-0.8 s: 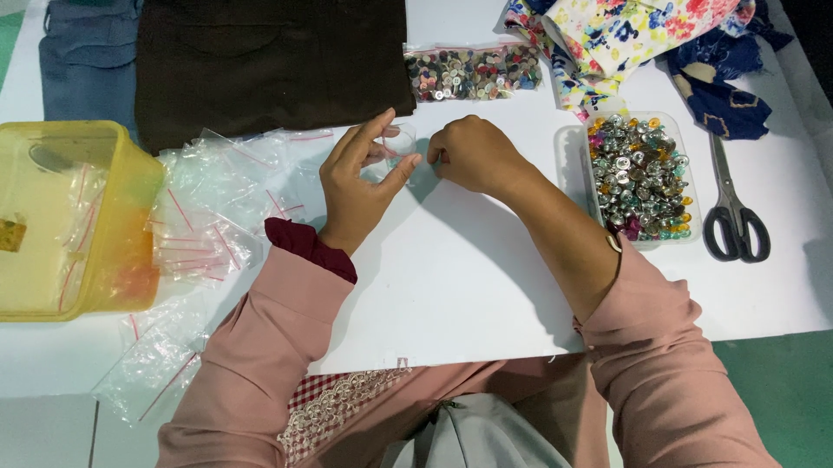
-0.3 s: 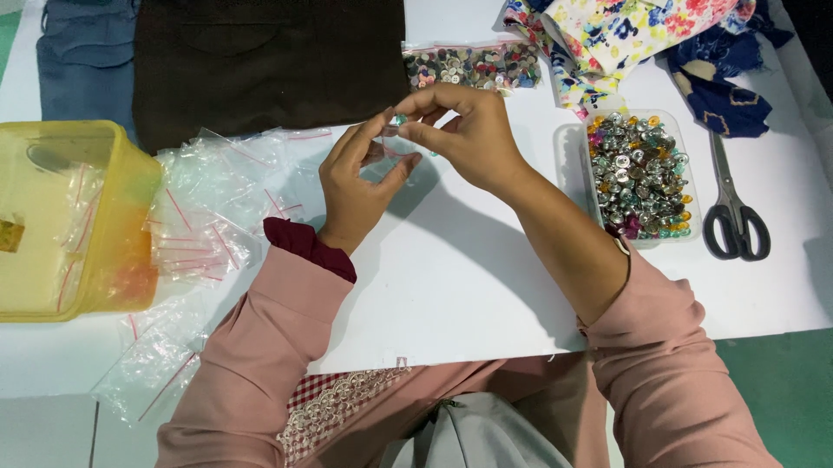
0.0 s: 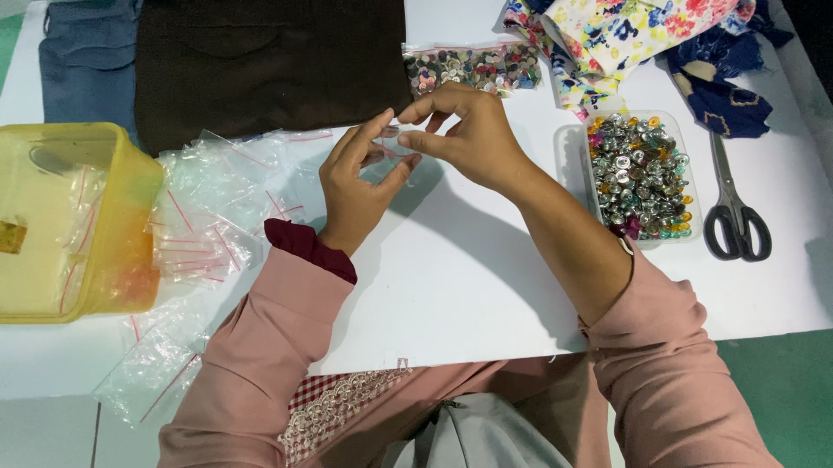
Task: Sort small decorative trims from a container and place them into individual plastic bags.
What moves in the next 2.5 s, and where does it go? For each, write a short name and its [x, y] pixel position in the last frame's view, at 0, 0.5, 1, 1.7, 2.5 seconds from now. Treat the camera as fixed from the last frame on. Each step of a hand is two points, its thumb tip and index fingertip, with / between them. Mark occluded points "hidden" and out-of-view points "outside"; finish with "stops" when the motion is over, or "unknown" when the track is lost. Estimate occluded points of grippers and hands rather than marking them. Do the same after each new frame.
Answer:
small clear zip bag: [394, 146] [393, 143] [396, 141] [395, 136] [360, 103]
left hand: [410, 156]/[390, 113] [415, 155]/[389, 111] [416, 155]/[387, 109] [411, 152]/[375, 99] [354, 105]/[362, 108]
right hand: [400, 138]/[403, 119] [444, 158]/[430, 142] [423, 117]/[418, 104] [408, 129]/[408, 132] [370, 98]/[371, 68]

